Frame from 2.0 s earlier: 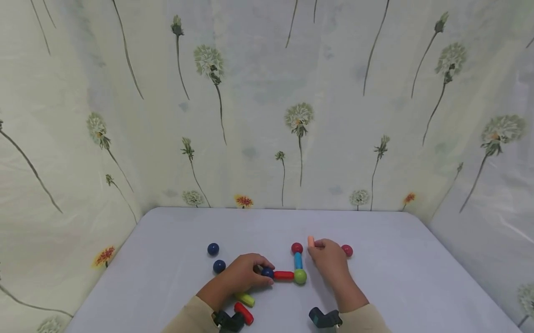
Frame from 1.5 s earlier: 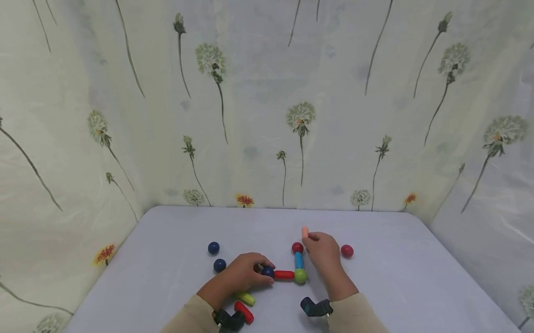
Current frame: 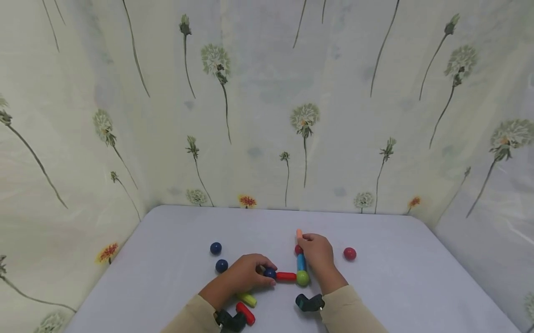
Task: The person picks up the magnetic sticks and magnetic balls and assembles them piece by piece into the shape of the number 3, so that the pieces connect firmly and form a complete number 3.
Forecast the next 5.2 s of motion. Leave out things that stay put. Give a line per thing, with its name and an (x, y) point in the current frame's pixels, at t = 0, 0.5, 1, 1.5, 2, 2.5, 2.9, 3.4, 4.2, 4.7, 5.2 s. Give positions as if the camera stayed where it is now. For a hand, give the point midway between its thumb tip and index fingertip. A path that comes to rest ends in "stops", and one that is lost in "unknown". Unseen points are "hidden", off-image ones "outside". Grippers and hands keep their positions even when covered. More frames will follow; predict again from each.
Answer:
red magnetic ball: (350, 253) (350, 253) (350, 253) (350, 253) (351, 253) (352, 253) (345, 251) (324, 240) (299, 225) (300, 229) (300, 229)
right hand: (310, 235) (314, 235) (327, 234) (349, 239) (355, 248) (357, 248) (350, 246) (331, 236) (308, 221) (310, 224) (311, 225)

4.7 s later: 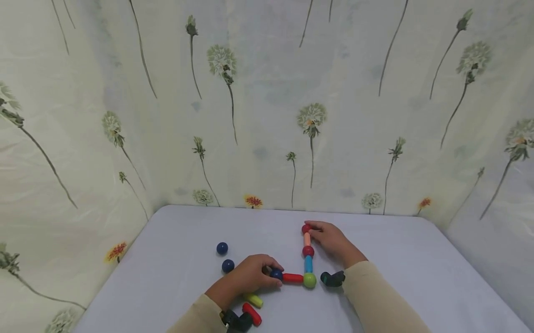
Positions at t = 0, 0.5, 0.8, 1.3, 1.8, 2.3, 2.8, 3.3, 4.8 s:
lime green magnetic stick: (254, 299) (254, 299) (254, 299) (254, 299) (254, 299) (254, 299) (254, 299) (252, 301) (264, 266)
left hand: (292, 274) (293, 274) (292, 273) (277, 284) (262, 297) (252, 299) (255, 296) (256, 297) (269, 266)

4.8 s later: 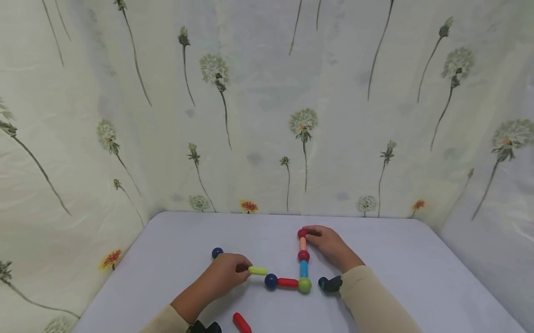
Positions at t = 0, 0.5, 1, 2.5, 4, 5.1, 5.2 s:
lime green magnetic stick: (258, 270) (268, 254) (273, 245) (287, 235) stops
left hand: (263, 269) (274, 255) (278, 244) (290, 233) (254, 227) (233, 252) (233, 254)

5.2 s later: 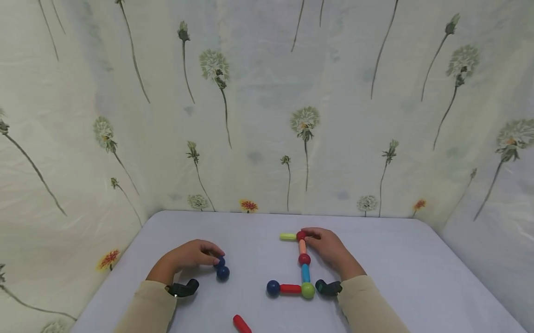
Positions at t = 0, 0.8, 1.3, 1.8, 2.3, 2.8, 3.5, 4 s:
dark blue magnetic ball: (219, 263) (222, 261) (235, 251) (250, 245) (268, 241) (273, 237) stops
left hand: (233, 255) (235, 255) (248, 248) (263, 242) (279, 240) (284, 235) stops
right hand: (313, 232) (312, 232) (312, 232) (313, 232) (313, 232) (312, 233) (317, 230) (317, 245)

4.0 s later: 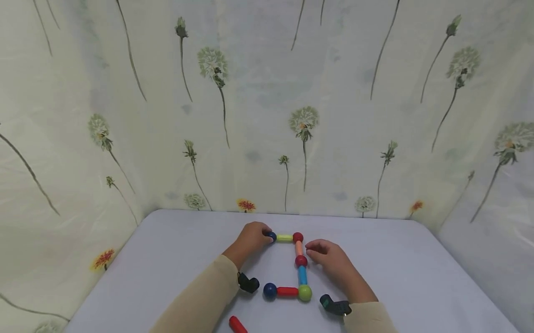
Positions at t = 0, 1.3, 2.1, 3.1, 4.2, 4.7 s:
red magnetic stick: (238, 326) (238, 326) (238, 326) (238, 326) (243, 329) (248, 315)
left hand: (282, 234) (279, 237) (271, 296) (257, 328) (254, 329) (259, 313)
right hand: (314, 246) (312, 256) stops

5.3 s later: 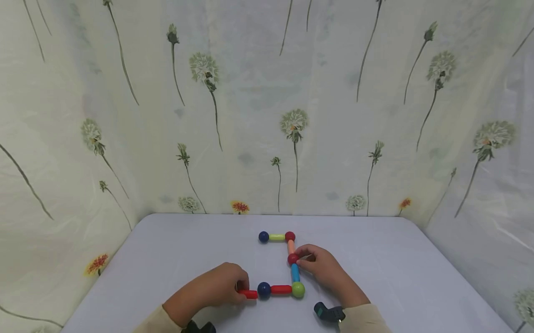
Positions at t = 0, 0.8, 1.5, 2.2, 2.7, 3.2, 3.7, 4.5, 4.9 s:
red magnetic stick: (248, 294) (258, 266) (273, 261) (280, 260) stops
left hand: (257, 293) (268, 267) (283, 261) (289, 258) (284, 252) (267, 250) (251, 260) (233, 274) (229, 278)

